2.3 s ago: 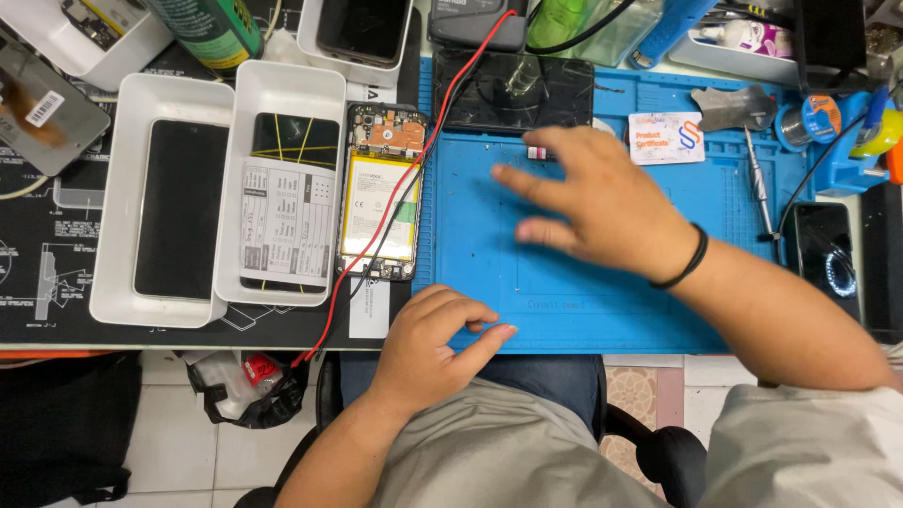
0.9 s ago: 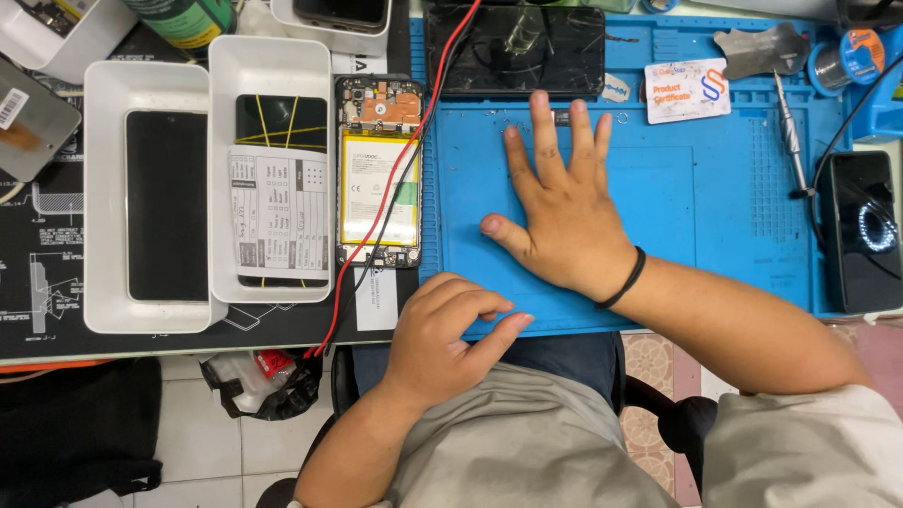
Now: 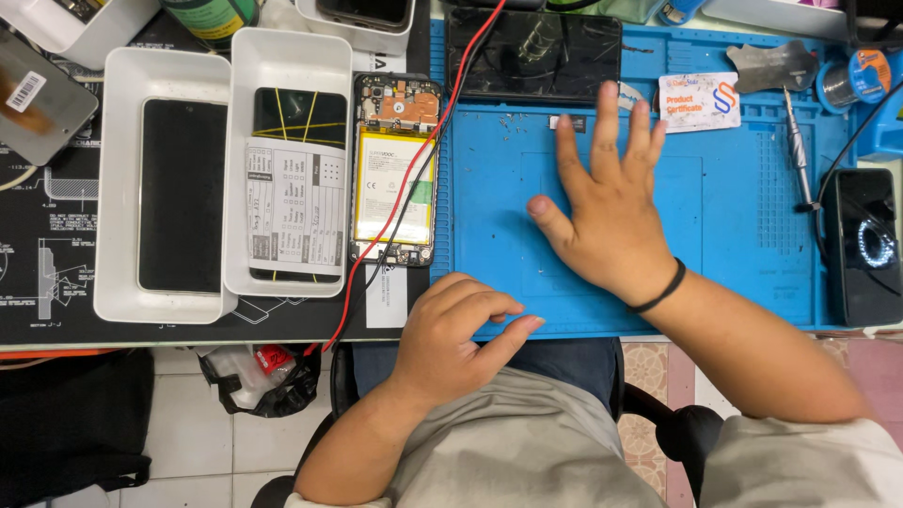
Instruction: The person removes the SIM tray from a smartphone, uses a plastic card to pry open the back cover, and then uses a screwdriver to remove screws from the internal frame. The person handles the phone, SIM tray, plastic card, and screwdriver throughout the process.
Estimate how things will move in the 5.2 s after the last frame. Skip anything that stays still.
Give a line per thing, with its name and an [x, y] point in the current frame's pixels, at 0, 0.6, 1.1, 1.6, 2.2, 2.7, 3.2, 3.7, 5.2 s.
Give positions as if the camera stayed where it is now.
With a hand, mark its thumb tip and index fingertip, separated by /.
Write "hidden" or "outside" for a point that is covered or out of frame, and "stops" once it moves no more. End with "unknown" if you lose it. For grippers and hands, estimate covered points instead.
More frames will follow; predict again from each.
black smartphone with cracked screen: [533, 56] [533, 56] [533, 56] [533, 56] [533, 56] [533, 56] [533, 56] [533, 56] [519, 37]
right hand: [528, 204]/[560, 127] [522, 206]/[559, 127] [498, 203]/[515, 129] [468, 196]/[485, 117] [531, 149]/[539, 97] unknown

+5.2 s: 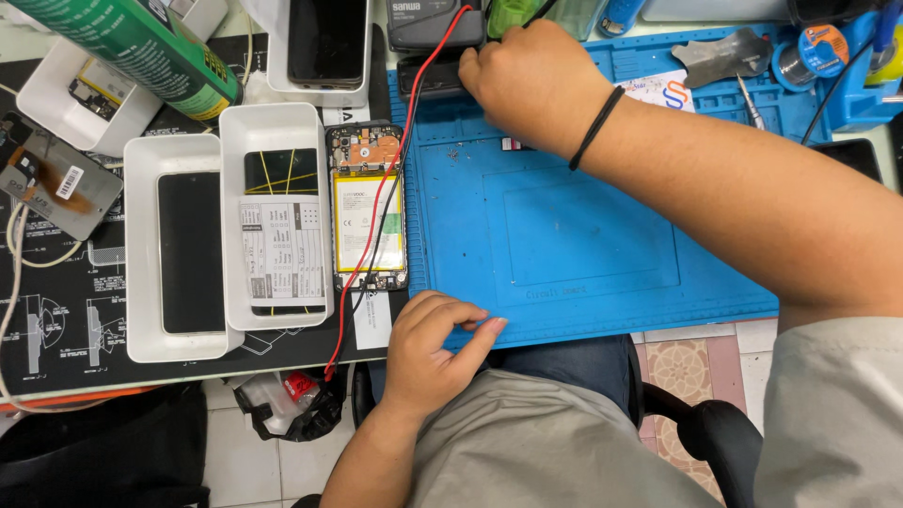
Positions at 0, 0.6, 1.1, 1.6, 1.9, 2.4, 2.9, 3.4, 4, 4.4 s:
black smartphone with cracked screen: [466, 73] [549, 184] [453, 285] [466, 288] [465, 289] [464, 293] [503, 251] [521, 212] [523, 219] [517, 223]
SIM tray with red and white SIM: [514, 144] [514, 144] [514, 144] [500, 147] [471, 150] [437, 155] [445, 157] stops
left hand: [498, 324]/[480, 320] [477, 306]/[434, 246] [473, 321]/[432, 238] [492, 332]/[450, 243] [495, 336]/[452, 245] [497, 343]/[452, 248] [485, 248]/[486, 227] [541, 226]/[496, 174] [550, 238]/[496, 173] [517, 215]/[492, 174]
right hand: [496, 94]/[481, 58] [579, 219]/[568, 175] [510, 234]/[506, 196] [511, 156]/[510, 145] [481, 158]/[481, 151] [449, 160]/[449, 151] [553, 284]/[536, 247] [548, 266]/[567, 232] [547, 273]/[564, 240] [545, 273]/[558, 239]

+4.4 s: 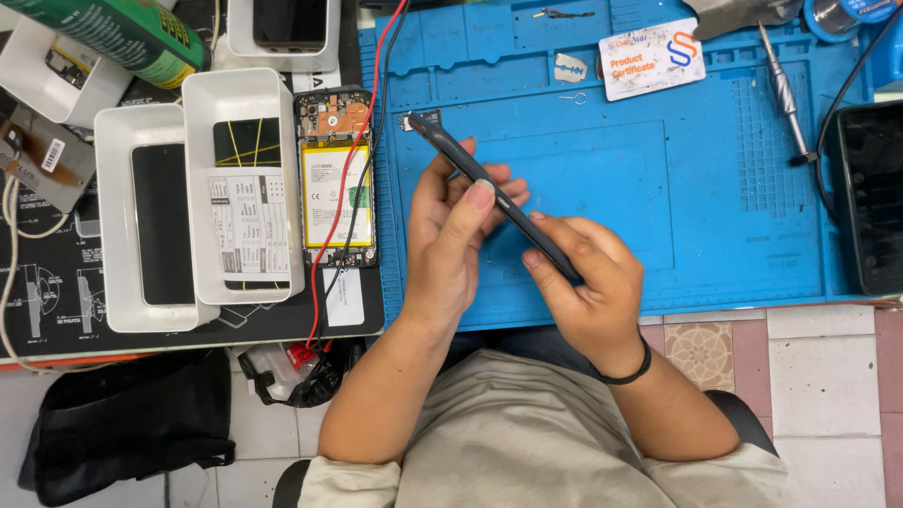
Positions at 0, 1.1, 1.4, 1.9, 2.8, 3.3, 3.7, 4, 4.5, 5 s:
black smartphone with cracked screen: [494, 198] [489, 204] [488, 210] [488, 211] [491, 210] [487, 215] [500, 201] [511, 212] [551, 271] [455, 253]
left hand: [490, 191]/[470, 138] [489, 200]/[446, 132] [473, 193]/[421, 117] [474, 194]/[427, 121] [493, 211]/[429, 118] [468, 194]/[422, 130] [453, 191]/[418, 142] [441, 217]/[431, 174] [393, 245]/[431, 200] [495, 315]/[468, 228]
right hand: [526, 255]/[539, 217] [520, 259]/[532, 221] [520, 262]/[529, 222] [521, 262]/[531, 222] [520, 263]/[532, 223] [521, 261]/[533, 224] [545, 255]/[558, 216] [586, 247]/[571, 211] [617, 234]/[581, 215] [533, 165]/[495, 182]

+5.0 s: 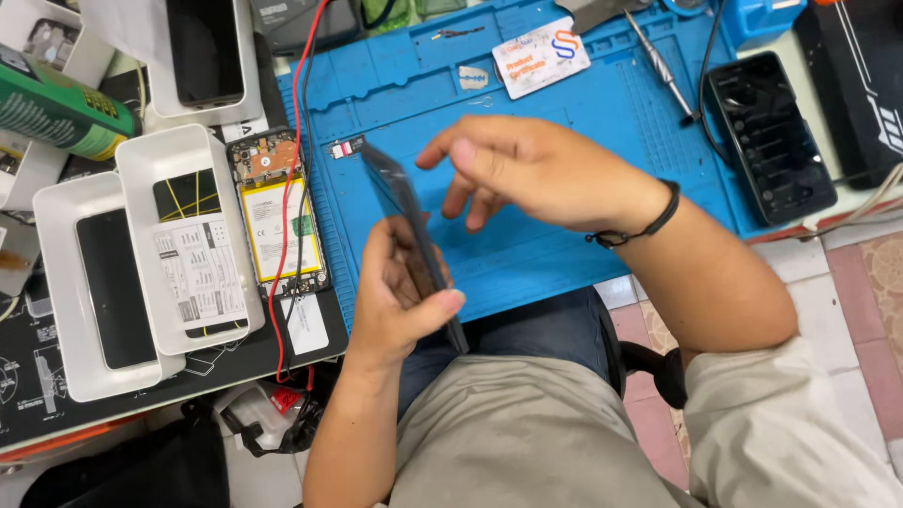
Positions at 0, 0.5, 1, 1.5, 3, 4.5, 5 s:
black smartphone with cracked screen: [415, 247] [351, 247] [364, 243] [402, 247] [440, 261] [414, 180] [432, 171]
left hand: [460, 296]/[425, 223] [375, 269]/[370, 205] [360, 274]/[393, 210] [365, 285]/[439, 232] [450, 304]/[444, 211] [423, 156]/[424, 131] [450, 138]/[449, 116]
right hand: [466, 151]/[439, 174] [445, 207]/[474, 205] [450, 214]/[455, 206] [456, 180]/[443, 147] [462, 196]/[449, 171] [481, 62]/[481, 56] [479, 66]/[481, 54]

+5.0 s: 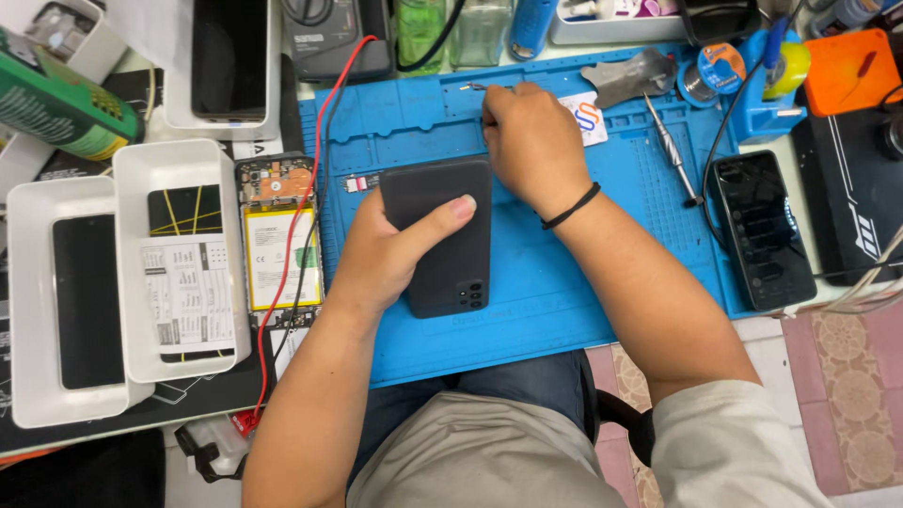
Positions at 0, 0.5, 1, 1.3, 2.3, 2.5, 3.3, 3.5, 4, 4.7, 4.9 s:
black smartphone with cracked screen: [442, 236] [429, 242] [435, 241] [438, 239] [440, 242] [440, 245] [445, 250] [442, 249] [444, 250] [451, 264] [451, 266]
razor blade: [487, 124] [489, 132] [505, 187] [499, 186] [504, 198] [503, 198] [510, 197] [505, 197] [506, 203] [503, 219] [503, 226]
left hand: [463, 208]/[463, 184] [444, 206]/[426, 209] [450, 214]/[435, 199] [455, 215]/[439, 187] [464, 224]/[446, 205] [466, 230]/[447, 212] [467, 235]/[450, 210] [465, 231]/[448, 207] [469, 235]/[450, 213] [472, 256]/[462, 227] [476, 259]/[463, 230]
right hand: [490, 129]/[492, 119] [496, 140]/[500, 120] [514, 194]/[518, 175] [500, 196]/[512, 178] [494, 197]/[514, 191] [499, 204]/[517, 190] [500, 199]/[519, 187] [495, 200]/[516, 188] [492, 206]/[509, 194] [506, 230]/[517, 212] [506, 238]/[516, 217]

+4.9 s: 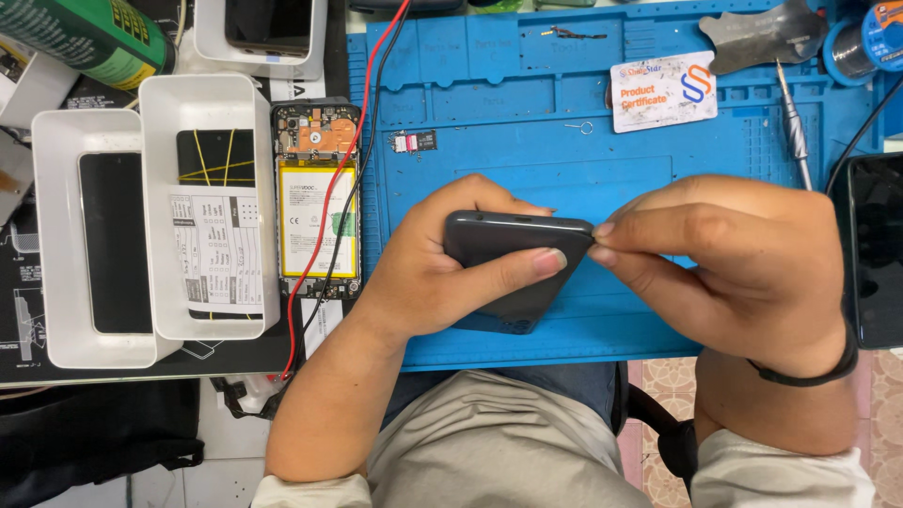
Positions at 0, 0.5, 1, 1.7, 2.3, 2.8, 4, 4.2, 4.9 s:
black smartphone with cracked screen: [514, 271] [521, 266] [557, 318] [568, 340] [569, 346] [558, 354] [485, 260] [488, 261] [506, 266]
razor blade: [597, 238] [604, 246] [623, 306] [615, 322] [647, 256] [675, 186] [666, 194] [666, 194] hidden
white Product Certificate plastic card: [665, 92] [665, 92] [665, 92] [665, 92] [665, 92] [665, 92] [758, 38] [694, 142] [659, 128]
left hand: [547, 267]/[535, 227] [557, 273]/[524, 208] [585, 334]/[604, 304] [574, 358]/[609, 339] [571, 367]/[606, 358] [555, 378]/[591, 379] [506, 241]/[489, 177] [506, 241]/[485, 177] [527, 243]/[518, 181]
right hand: [597, 253]/[623, 233] [606, 260]/[625, 249] [619, 319]/[644, 326] [606, 329]/[649, 321] [636, 266]/[657, 235] [658, 197]/[673, 164] [749, 86]/[769, 70] [675, 168]/[702, 140] [594, 192]/[606, 158]

